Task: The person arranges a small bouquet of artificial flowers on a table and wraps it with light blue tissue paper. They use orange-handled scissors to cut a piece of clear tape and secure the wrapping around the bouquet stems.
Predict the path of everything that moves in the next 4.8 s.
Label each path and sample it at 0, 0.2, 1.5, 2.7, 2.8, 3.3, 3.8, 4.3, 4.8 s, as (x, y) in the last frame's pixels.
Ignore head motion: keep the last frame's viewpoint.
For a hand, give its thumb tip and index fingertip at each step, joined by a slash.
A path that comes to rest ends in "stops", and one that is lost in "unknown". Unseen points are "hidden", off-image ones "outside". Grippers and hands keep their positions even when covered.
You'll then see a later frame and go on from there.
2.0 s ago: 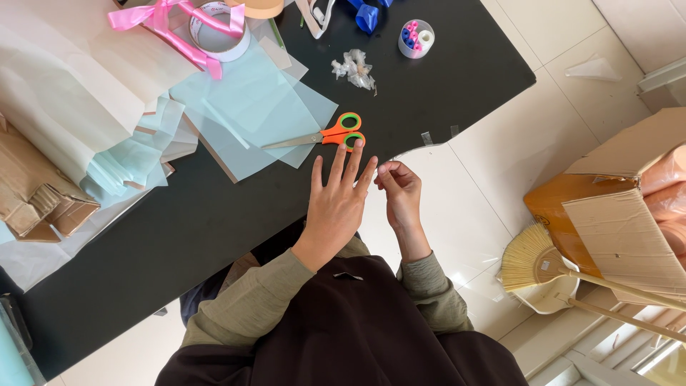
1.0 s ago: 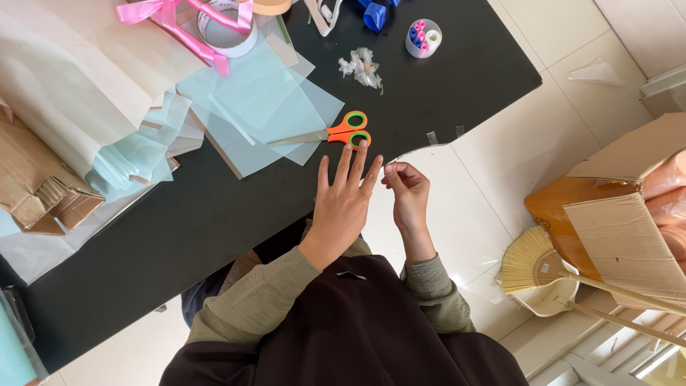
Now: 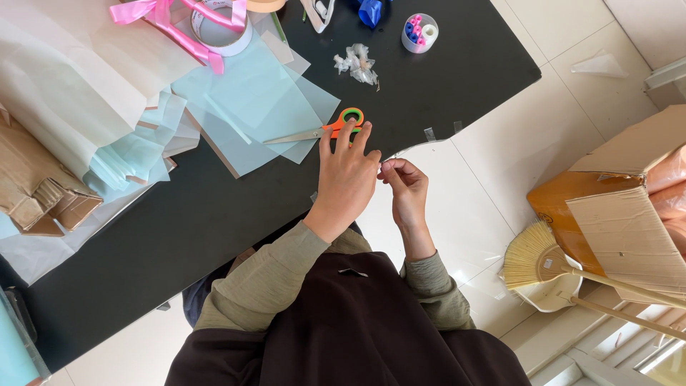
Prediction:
orange-handled scissors: (325, 131) (325, 131) (325, 131) (325, 131) (325, 131) (325, 131) (325, 131) (324, 133) (376, 206)
left hand: (374, 165)/(376, 158) (373, 164)/(377, 158) (379, 158)/(380, 153) (324, 197)/(331, 186) (306, 207)/(313, 195) (324, 244)/(329, 231) (330, 214)/(334, 213) (334, 214)/(332, 209) (326, 218)/(333, 215)
right hand: (382, 164)/(383, 167) (383, 165)/(383, 167) (396, 174)/(395, 167) (380, 190)/(383, 174) (359, 206)/(358, 197) (329, 210)/(323, 213) (353, 152)/(338, 153) (348, 133)/(329, 124) (401, 222)/(379, 211)

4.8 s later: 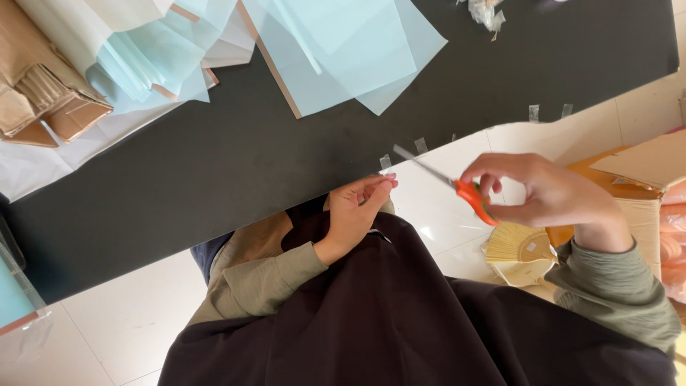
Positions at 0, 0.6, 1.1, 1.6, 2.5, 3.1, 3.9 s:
orange-handled scissors: (458, 186) (480, 204) (485, 207) (392, 225) (362, 214) (395, 214) (379, 201)
strip of clear tape: (386, 164) (388, 168) (388, 197) (337, 215) (309, 206) (314, 201) (315, 199)
left hand: (387, 183)/(395, 181) (393, 182)/(397, 182) (390, 208)/(393, 205) (348, 228)/(350, 216) (319, 219)/(322, 210) (320, 215)/(326, 208) (323, 213)/(329, 210)
right hand: (484, 210)/(464, 194) (507, 231)/(483, 210) (524, 219)/(486, 213) (393, 274)/(374, 228) (375, 260)/(361, 215) (438, 210)/(430, 229) (398, 203)/(413, 217)

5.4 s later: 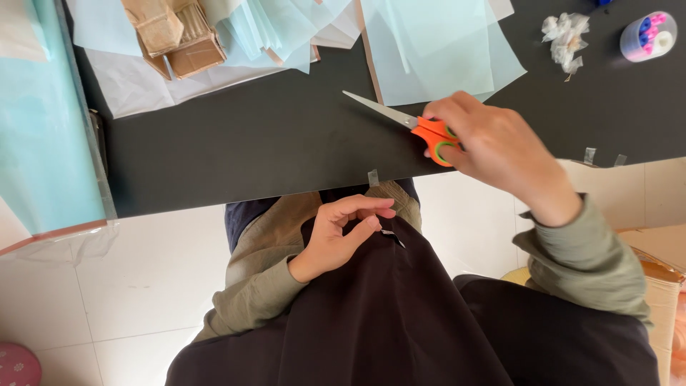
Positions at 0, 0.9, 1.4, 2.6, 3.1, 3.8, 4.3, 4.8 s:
orange-handled scissors: (418, 125) (394, 124) stops
tiny snippet of clear tape: hidden (408, 197) (424, 252) (413, 241) (409, 244) (410, 242) (404, 240) (399, 243)
left hand: (376, 218)/(391, 205) (374, 231)/(411, 196) (379, 301)/(425, 263) (391, 265)/(417, 246) (404, 254)/(418, 246) (392, 243)/(408, 246) (396, 243)/(408, 246) (394, 248)/(401, 252)
right hand: (448, 145)/(435, 119) (428, 208)/(427, 199) (428, 240)/(423, 245) (422, 238)/(418, 240) (415, 241)/(422, 244) (409, 242)/(409, 229) (407, 237)/(408, 237) (404, 240)/(400, 248)

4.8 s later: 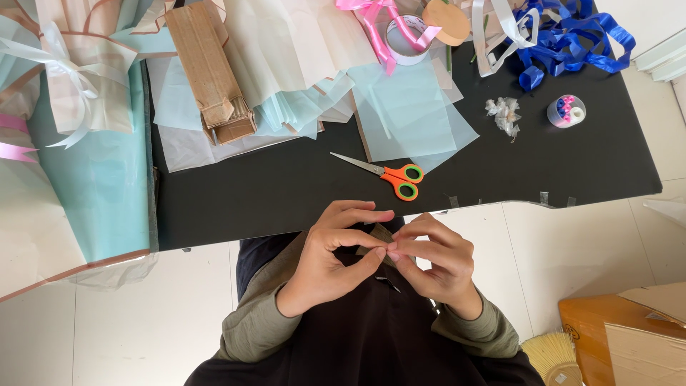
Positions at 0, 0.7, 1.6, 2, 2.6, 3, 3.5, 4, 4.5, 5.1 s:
tiny snippet of clear tape: (388, 247) (389, 248) (385, 247) (387, 244) (397, 237) (405, 233) (456, 230) (483, 212) (477, 208) (479, 208)
left hand: (384, 250)/(389, 252) (387, 259)/(394, 251) (383, 250)/(390, 251) (385, 248)/(390, 249) (391, 256)/(396, 244) (400, 257)/(406, 237) (461, 252)/(459, 226) (472, 247)/(476, 223) (472, 251)/(478, 229) (473, 253)/(480, 231)
right hand: (392, 247)/(389, 250) (394, 247)/(390, 250) (394, 247)/(388, 251) (398, 240)/(390, 250) (400, 239)/(400, 233) (409, 235)/(406, 235) (455, 236)/(454, 236) (486, 215)/(485, 213) (474, 209)/(474, 210) (478, 208)/(477, 210)

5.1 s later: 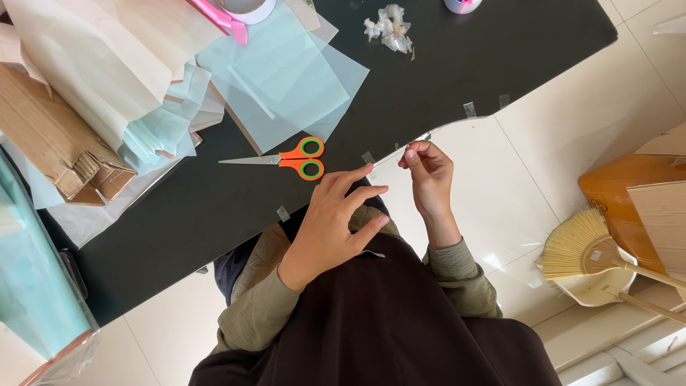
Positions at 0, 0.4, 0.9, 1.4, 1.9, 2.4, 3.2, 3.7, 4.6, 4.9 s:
left hand: (386, 220)/(389, 191) (385, 221)/(388, 193) (385, 223)/(387, 195) (383, 224)/(387, 197) (389, 216)/(391, 187) (407, 152)/(406, 137) (408, 144)/(405, 136) (394, 170)/(398, 163) (278, 242)/(282, 229) (279, 243)/(285, 231)
right hand: (408, 149)/(407, 152) (408, 149)/(407, 152) (407, 146)/(407, 152) (406, 145)/(406, 152) (405, 145)/(406, 153) (402, 146)/(403, 151) (401, 149)/(403, 153) (387, 173)/(389, 175) (281, 219)/(281, 224) (278, 215)/(274, 219)

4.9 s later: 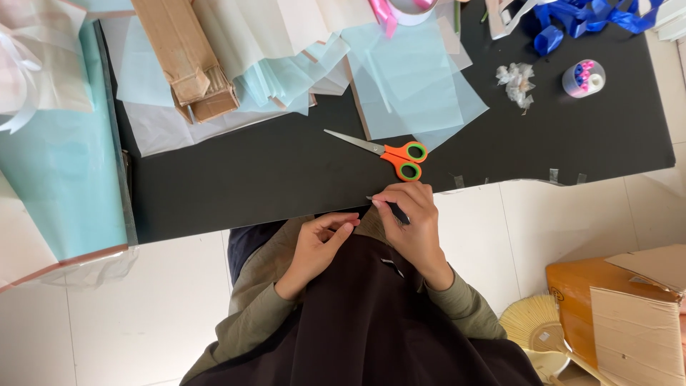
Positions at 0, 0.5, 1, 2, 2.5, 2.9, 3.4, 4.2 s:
orange-handled scissors: (386, 151) (386, 151) (386, 151) (386, 151) (381, 152) (379, 163) (439, 227) (442, 213)
left hand: (353, 223)/(359, 214) (356, 224)/(361, 214) (362, 220)/(365, 207) (367, 210)/(368, 208) (363, 214)/(367, 211) (367, 216)/(370, 211) stops
right hand: (376, 197)/(374, 199) (368, 204)/(368, 205) (367, 206)/(367, 204) (388, 203)/(368, 200) (405, 166)/(391, 146) (426, 177)/(390, 162) (470, 253)/(449, 228) (473, 217)/(448, 225)

